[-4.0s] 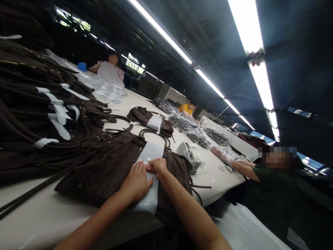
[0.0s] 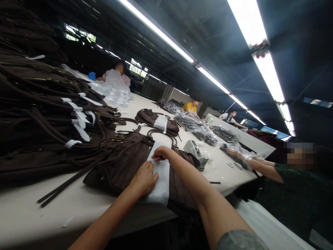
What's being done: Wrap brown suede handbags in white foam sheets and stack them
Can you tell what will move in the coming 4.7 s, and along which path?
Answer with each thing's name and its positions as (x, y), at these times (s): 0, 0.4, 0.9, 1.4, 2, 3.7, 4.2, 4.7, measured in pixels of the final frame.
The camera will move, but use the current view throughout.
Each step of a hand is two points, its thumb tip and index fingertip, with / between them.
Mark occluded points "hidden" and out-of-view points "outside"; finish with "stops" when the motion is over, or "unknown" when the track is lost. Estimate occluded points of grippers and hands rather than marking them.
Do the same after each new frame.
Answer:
brown suede handbag wrapped in white foam band: (147, 169) (147, 169) (147, 169) (147, 169) (147, 169) (146, 165) (151, 162) (166, 159)
left hand: (157, 172)/(153, 165) (157, 172)/(153, 165) (157, 172)/(154, 163) (156, 172)/(151, 162) (152, 175)/(149, 163) (116, 151)/(104, 155) unknown

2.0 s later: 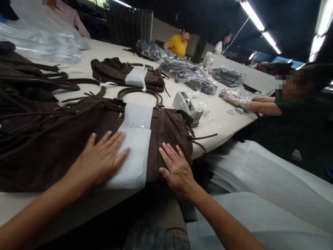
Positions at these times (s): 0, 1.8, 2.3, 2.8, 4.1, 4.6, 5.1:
brown suede handbag wrapped in white foam band: (117, 144) (115, 138) (118, 134) (139, 126) hidden (132, 136) (135, 130)
left hand: (122, 150)/(120, 135) (39, 134)/(34, 143) unknown
right hand: (157, 172)/(158, 151) (172, 125)/(179, 125) (186, 117)/(182, 121) (187, 131)/(187, 125) unknown

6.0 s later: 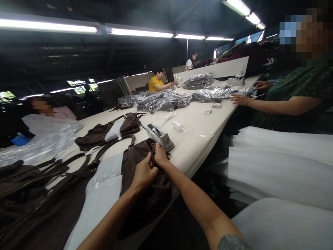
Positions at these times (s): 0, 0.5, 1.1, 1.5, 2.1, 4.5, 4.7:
brown suede handbag wrapped in white foam band: (101, 194) (91, 203) (90, 204) (87, 203) (97, 204) outside outside
left hand: (153, 167)/(150, 152) (152, 169)/(151, 153) (147, 166)/(149, 152) (145, 165)/(148, 150) (156, 159)/(158, 154) outside outside
right hand: (151, 153)/(153, 147) (151, 168)/(149, 152) (153, 171)/(153, 167) (146, 177)/(153, 176) unknown

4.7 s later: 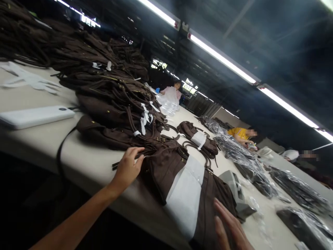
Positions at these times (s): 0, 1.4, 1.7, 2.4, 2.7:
brown suede handbag wrapped in white foam band: (185, 191) (180, 181) (184, 182) (188, 184) (189, 188)
left hand: (143, 154)/(146, 149) (164, 145)/(163, 156) (165, 147)/(166, 155) (165, 142)/(171, 146) (165, 146)/(169, 150)

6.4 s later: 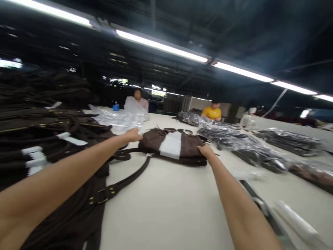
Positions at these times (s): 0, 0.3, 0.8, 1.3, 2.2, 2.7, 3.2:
brown suede handbag with tassels: (36, 126) (36, 126) (36, 126) outside hidden hidden outside
left hand: (146, 133)/(144, 130) (94, 170)/(107, 159) outside/(6, 142) outside unknown

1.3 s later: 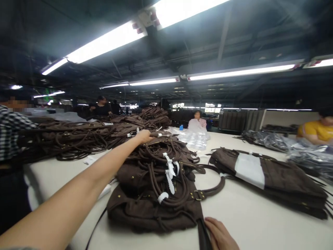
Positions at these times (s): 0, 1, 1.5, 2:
brown suede handbag with tassels: (146, 142) (129, 196) (291, 240) outside

